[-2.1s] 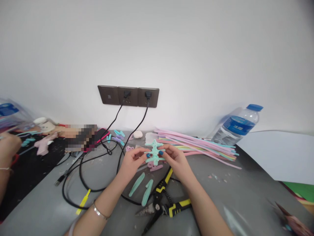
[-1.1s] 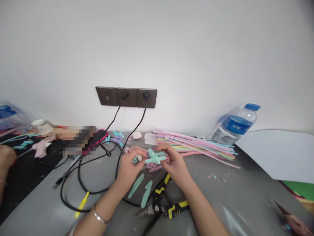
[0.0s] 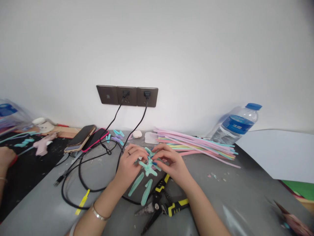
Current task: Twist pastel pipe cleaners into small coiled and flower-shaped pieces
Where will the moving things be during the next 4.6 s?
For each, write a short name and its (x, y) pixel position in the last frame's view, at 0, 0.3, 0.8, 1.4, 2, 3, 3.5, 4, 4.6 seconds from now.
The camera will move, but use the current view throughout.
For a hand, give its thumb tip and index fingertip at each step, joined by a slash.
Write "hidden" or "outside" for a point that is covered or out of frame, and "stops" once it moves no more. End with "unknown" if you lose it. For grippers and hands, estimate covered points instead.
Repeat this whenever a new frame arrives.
mint green twisted pipe cleaner figure: (149, 166) (148, 165) (151, 164) (152, 163) (150, 158) (156, 155) (159, 162) (158, 167) (154, 180)
left hand: (145, 156)/(148, 162) (145, 156)/(147, 161) (151, 162)/(152, 160) (150, 162)/(152, 164) (148, 153)/(146, 159) (152, 155)/(154, 158) (155, 161)/(159, 165) (154, 165)/(150, 174) (146, 178)/(142, 178)
right hand: (155, 160)/(152, 161) (155, 162)/(153, 164) (155, 158)/(156, 162) (155, 155)/(156, 160) (158, 158)/(157, 160) (157, 156)/(156, 159) (158, 161)/(161, 161) (160, 159)/(160, 160) (155, 159)/(158, 161)

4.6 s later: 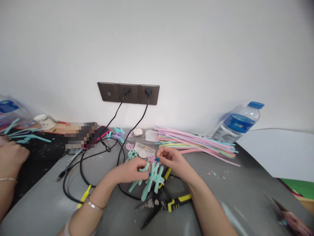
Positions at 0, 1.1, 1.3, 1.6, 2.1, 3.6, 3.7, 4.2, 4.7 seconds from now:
mint green twisted pipe cleaner figure: (154, 176) (155, 174) (154, 177) (154, 166) (141, 144) (152, 161) (151, 159) (143, 149) (141, 149)
left hand: (146, 174)/(143, 175) (150, 172)/(148, 178) (150, 176)/(146, 182) (148, 166)/(143, 173) (139, 145)/(137, 151) (152, 157)/(151, 165) (151, 155)/(151, 163) (137, 146)/(137, 148) (136, 143)/(135, 143)
right hand: (156, 157)/(159, 158) (161, 148)/(159, 151) (163, 148)/(161, 152) (169, 146)/(166, 148) (161, 154)/(158, 158) (164, 148)/(166, 149) (164, 148)/(165, 149) (177, 148)/(177, 152) (188, 139)/(189, 145)

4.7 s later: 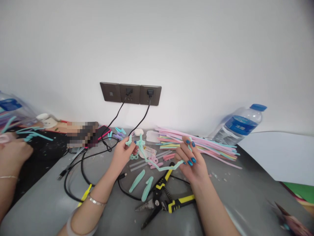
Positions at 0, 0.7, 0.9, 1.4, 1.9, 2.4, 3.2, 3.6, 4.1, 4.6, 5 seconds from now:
mint green twisted pipe cleaner figure: (142, 149) (141, 149) (139, 144) (150, 151) stops
left hand: (137, 143)/(136, 144) (139, 143)/(137, 143) (136, 141)/(136, 140) (147, 150)/(148, 149) (147, 150)/(145, 148) (147, 150)/(148, 147) (147, 150)/(147, 148) (147, 149)/(145, 146) stops
right hand: (190, 140)/(190, 146) (175, 139)/(161, 142) (161, 161)/(152, 151) (153, 160)/(153, 163) (151, 163)/(158, 166) (152, 163)/(158, 165) (152, 164)/(161, 163) (150, 163)/(152, 160) (150, 158)/(148, 159) (155, 154)/(153, 156) (153, 157)/(155, 158)

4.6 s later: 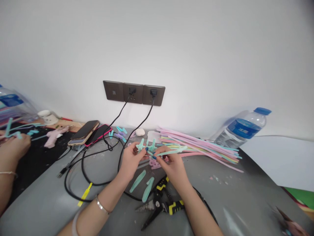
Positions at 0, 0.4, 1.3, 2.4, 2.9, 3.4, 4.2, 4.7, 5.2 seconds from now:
mint green twisted pipe cleaner figure: (150, 149) (150, 150) (153, 157) (154, 157) (154, 156) (153, 158) (153, 156) stops
left hand: (148, 148)/(146, 147) (149, 149)/(146, 147) (154, 157)/(154, 153) (156, 156)/(153, 154) (155, 159)/(152, 157) (154, 160)/(150, 167) (151, 158)/(149, 162) (152, 157)/(153, 159) (151, 157)/(153, 158)
right hand: (156, 155)/(155, 157) (155, 157)/(156, 159) (157, 155)/(158, 156) (157, 156)/(158, 156) (157, 154)/(158, 155) (156, 154)/(157, 154) (159, 153)/(159, 152) (161, 151)/(164, 151) (161, 152)/(165, 152)

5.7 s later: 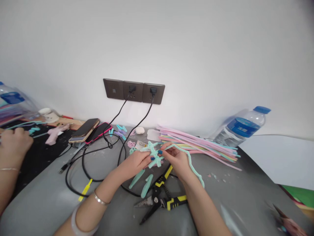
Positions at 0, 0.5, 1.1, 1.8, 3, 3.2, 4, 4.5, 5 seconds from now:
left hand: (153, 157)/(148, 167) (152, 158)/(145, 169) (154, 154)/(151, 160) (155, 152)/(155, 149) (151, 154)/(152, 152) (151, 154)/(154, 152) (147, 152)/(149, 152) (147, 142)/(151, 146) (153, 150)/(151, 150)

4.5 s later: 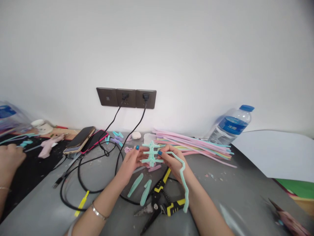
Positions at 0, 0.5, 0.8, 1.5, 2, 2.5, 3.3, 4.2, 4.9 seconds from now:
left hand: (142, 148)/(148, 151) (150, 155)/(148, 155) (148, 153)/(146, 154) (152, 157)/(150, 158) (151, 157)/(150, 155) (150, 155)/(148, 152) (141, 146)/(146, 153) (151, 157)/(148, 153) (148, 157)/(147, 151)
right hand: (158, 151)/(162, 154) (156, 154)/(159, 156) (159, 148)/(158, 150) (156, 151)/(159, 157) (159, 149)/(155, 149) (156, 150)/(157, 152) (157, 150)/(161, 154) (155, 154)/(158, 157) (155, 154)/(159, 156)

